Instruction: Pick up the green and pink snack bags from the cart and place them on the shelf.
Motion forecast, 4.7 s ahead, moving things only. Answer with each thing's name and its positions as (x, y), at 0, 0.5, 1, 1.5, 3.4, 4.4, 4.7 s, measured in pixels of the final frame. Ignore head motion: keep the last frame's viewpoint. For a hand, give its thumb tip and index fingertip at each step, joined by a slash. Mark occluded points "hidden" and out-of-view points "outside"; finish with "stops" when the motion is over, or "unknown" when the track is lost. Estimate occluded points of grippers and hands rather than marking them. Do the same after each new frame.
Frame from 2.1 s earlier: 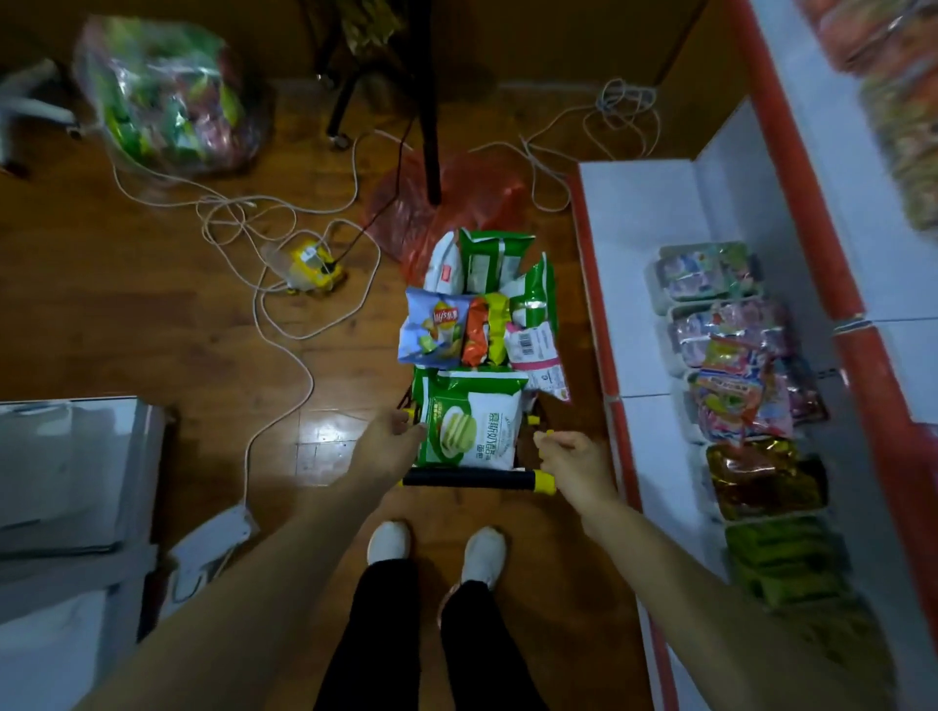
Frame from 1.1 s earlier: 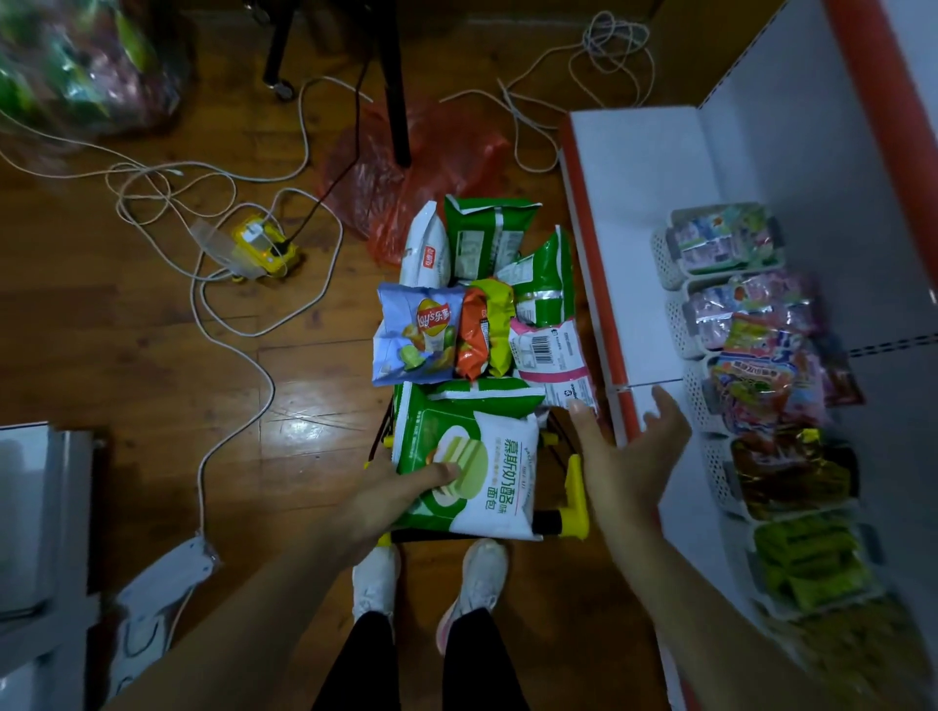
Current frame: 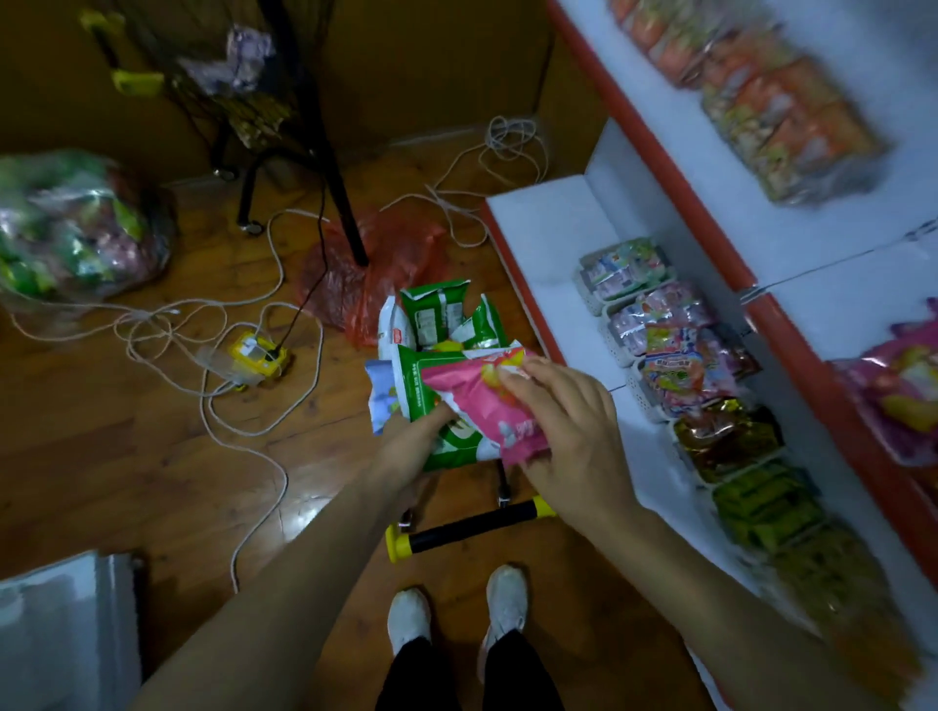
green and white mousse cheese bread bag: (435, 406) (636, 367) outside hidden (891, 243) (864, 303) (863, 305)
pink Lay's chip bag: (490, 403) (732, 486) outside hidden outside outside outside
left hand: (472, 398)/(469, 402) (659, 403)/(646, 413) outside unknown
right hand: (500, 435)/(506, 364) (819, 497)/(777, 485) outside unknown

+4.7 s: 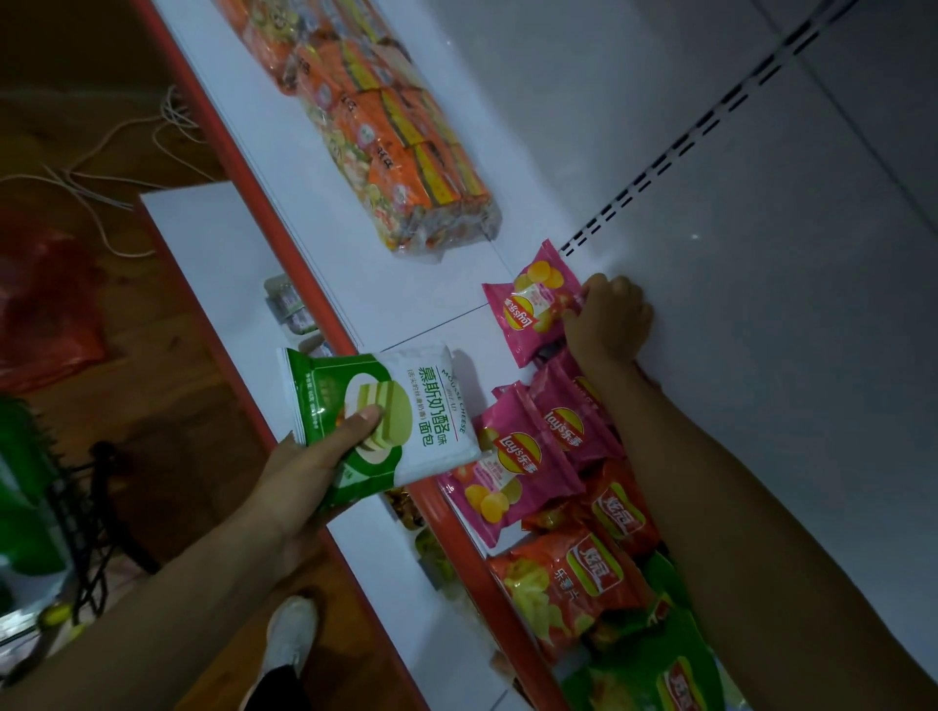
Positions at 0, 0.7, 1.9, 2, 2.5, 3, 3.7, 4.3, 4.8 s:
green and white mousse cheese bread bag: (381, 419) (372, 558) hidden hidden outside outside outside outside outside
left hand: (378, 416)/(386, 408) (384, 473)/(398, 454) outside outside outside outside outside outside outside
right hand: (571, 300)/(592, 288) (451, 467)/(454, 449) outside outside outside outside outside outside outside

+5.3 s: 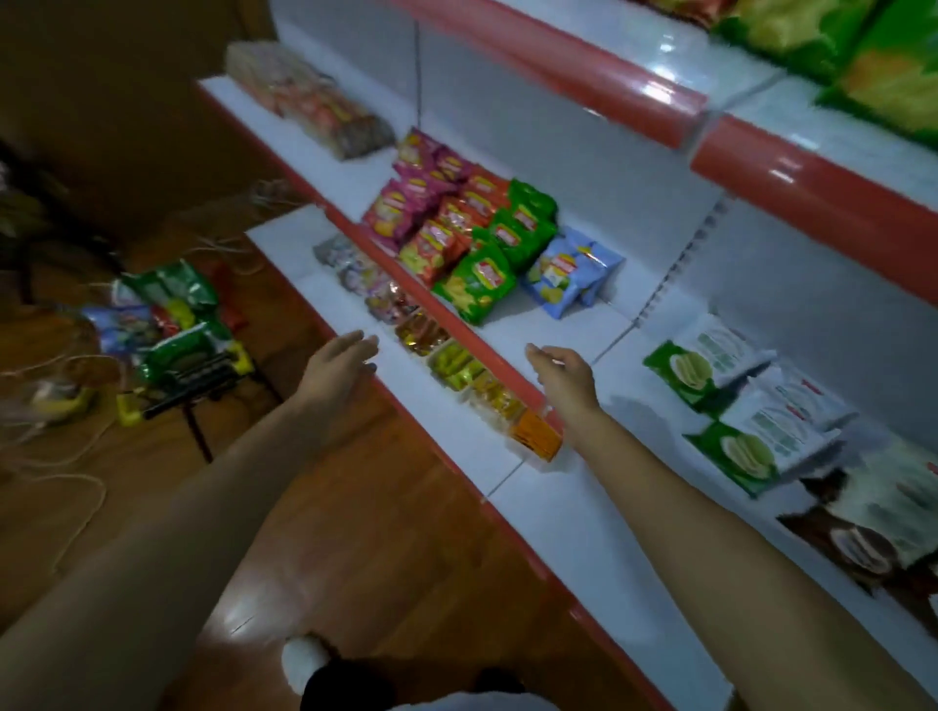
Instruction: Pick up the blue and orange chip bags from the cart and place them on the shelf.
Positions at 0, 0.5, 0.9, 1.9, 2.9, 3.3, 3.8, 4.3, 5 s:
blue Lay's chip bag: (120, 325) (120, 325) (120, 325) (110, 324) (87, 345) (79, 313) (95, 264) (161, 217) (269, 242)
orange chip bag: hidden (160, 324) (160, 324) (160, 324) (147, 325) (142, 293) (173, 258) (210, 221) (318, 284)
left hand: (374, 338)/(368, 334) outside outside (101, 321)/(74, 338) (84, 333)/(74, 344) (71, 298)/(81, 318) (90, 260)/(91, 259) (137, 206)/(146, 210) (248, 231)/(239, 224)
right hand: (529, 346)/(536, 353) (102, 296)/(121, 305) (98, 261)/(113, 270) (146, 303)/(163, 304) (132, 325)/(146, 328) (141, 289)/(135, 285) (148, 259)/(174, 256) (191, 216)/(202, 218) (301, 250)/(328, 265)

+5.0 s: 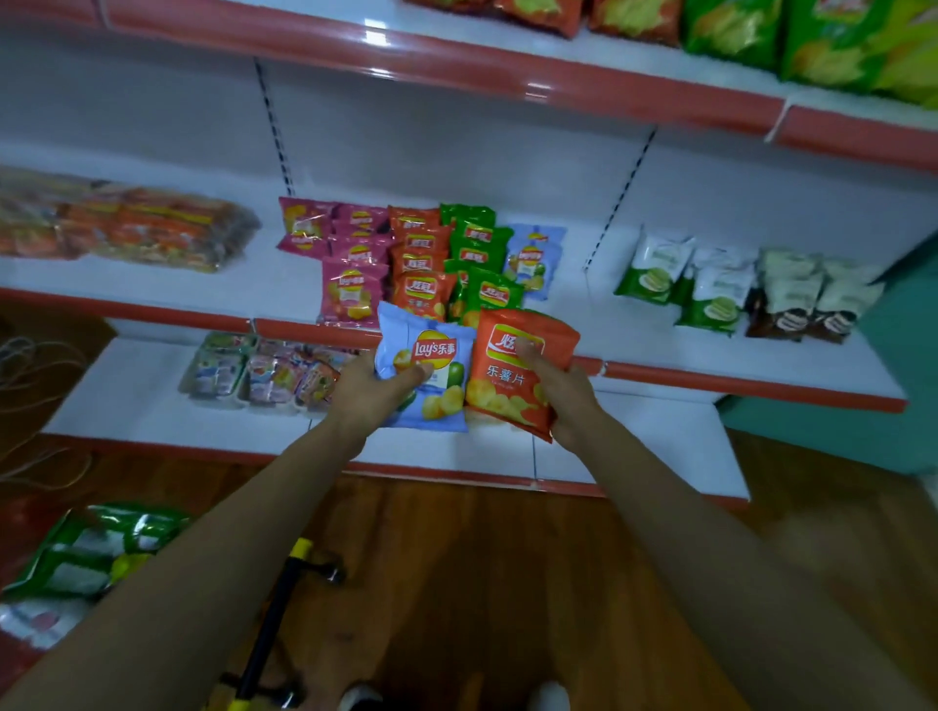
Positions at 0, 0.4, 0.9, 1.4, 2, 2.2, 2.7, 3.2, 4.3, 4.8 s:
blue Lay's chip bag: (424, 368) (530, 385) (549, 390) (474, 306) (474, 241) (486, 256) (517, 310) (556, 295) (574, 282) (538, 282)
orange chip bag: (519, 371) (627, 392) (644, 382) (576, 313) (559, 250) (565, 260) (600, 303) (608, 310) (513, 307) (509, 339)
left hand: (427, 368)/(423, 365) (535, 385)/(533, 384) (569, 385)/(548, 379) (479, 305)/(475, 305) (475, 240)/(472, 243) (488, 255)/(486, 257) (520, 304)/(503, 300) (557, 294)/(552, 294) (503, 311)/(498, 310) (520, 337)/(500, 342)
right hand: (509, 349)/(515, 350) (611, 395)/(611, 373) (629, 382)/(624, 366) (562, 315)/(566, 303) (544, 254)/(551, 242) (551, 263)/(557, 252) (588, 303)/(591, 295) (608, 304)/(594, 305) (582, 294)/(596, 268) (543, 300)/(548, 284)

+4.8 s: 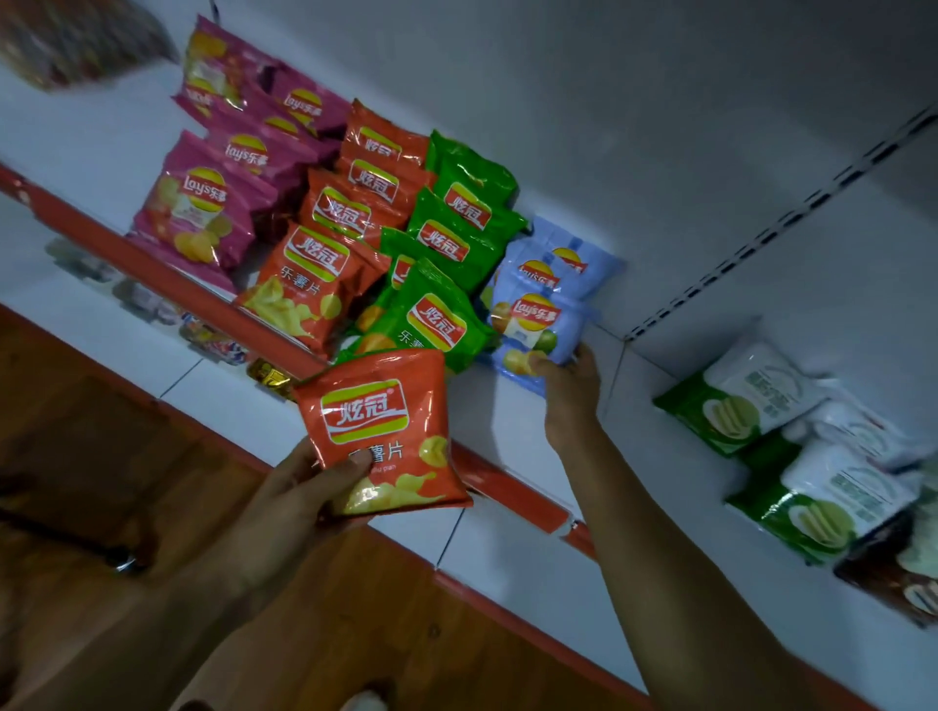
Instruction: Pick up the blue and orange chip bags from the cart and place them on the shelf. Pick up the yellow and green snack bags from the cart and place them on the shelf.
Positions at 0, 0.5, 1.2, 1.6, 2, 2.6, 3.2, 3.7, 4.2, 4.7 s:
orange chip bag: (384, 432) (401, 419) (323, 368) hidden hidden hidden hidden hidden hidden hidden
left hand: (375, 458)/(370, 426) (413, 436)/(399, 415) (253, 338)/(296, 283) unknown
right hand: (525, 366)/(547, 343) (515, 347)/(552, 348) (369, 302)/(388, 288) unknown

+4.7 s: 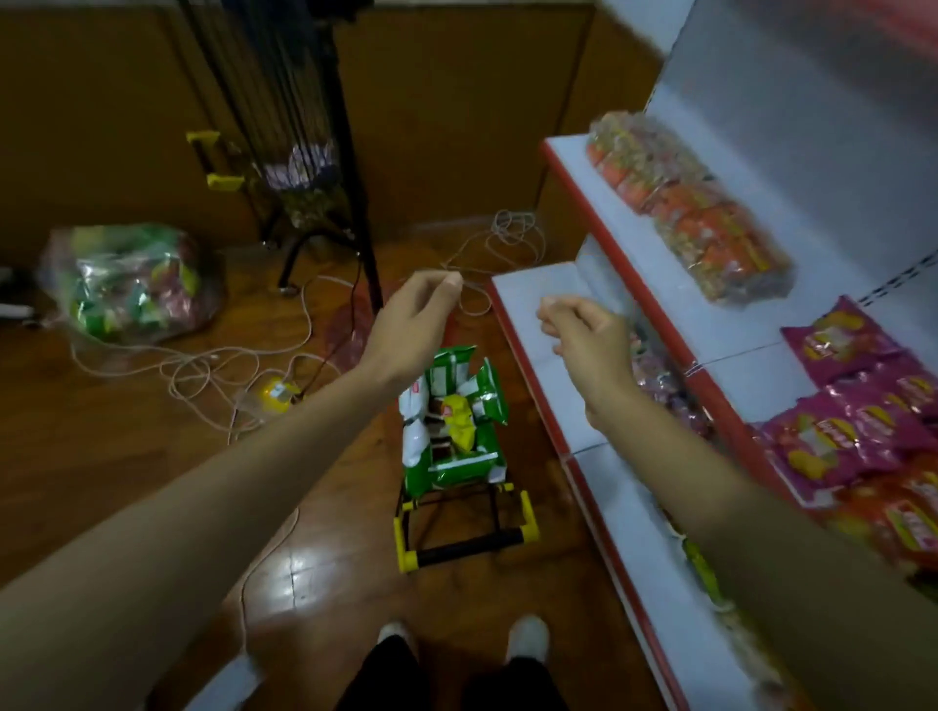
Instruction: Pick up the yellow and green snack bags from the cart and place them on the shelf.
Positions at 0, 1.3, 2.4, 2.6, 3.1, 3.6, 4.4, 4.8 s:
yellow chip bag: (459, 422) (447, 421) (414, 428) (413, 417) (444, 404) (562, 426) outside outside
green and white mousse cheese bread bag: (488, 393) (488, 393) (479, 388) (485, 384) (519, 411) (641, 480) outside outside
left hand: (457, 272)/(461, 271) (455, 400)/(459, 415) (411, 419)/(409, 412) (414, 408)/(407, 396) (418, 370)/(436, 383) (564, 384)/(566, 404) outside outside
right hand: (543, 301)/(534, 303) (458, 409)/(453, 408) (474, 397)/(488, 382) (483, 392)/(496, 377) (508, 411)/(531, 404) (641, 458)/(663, 481) outside outside

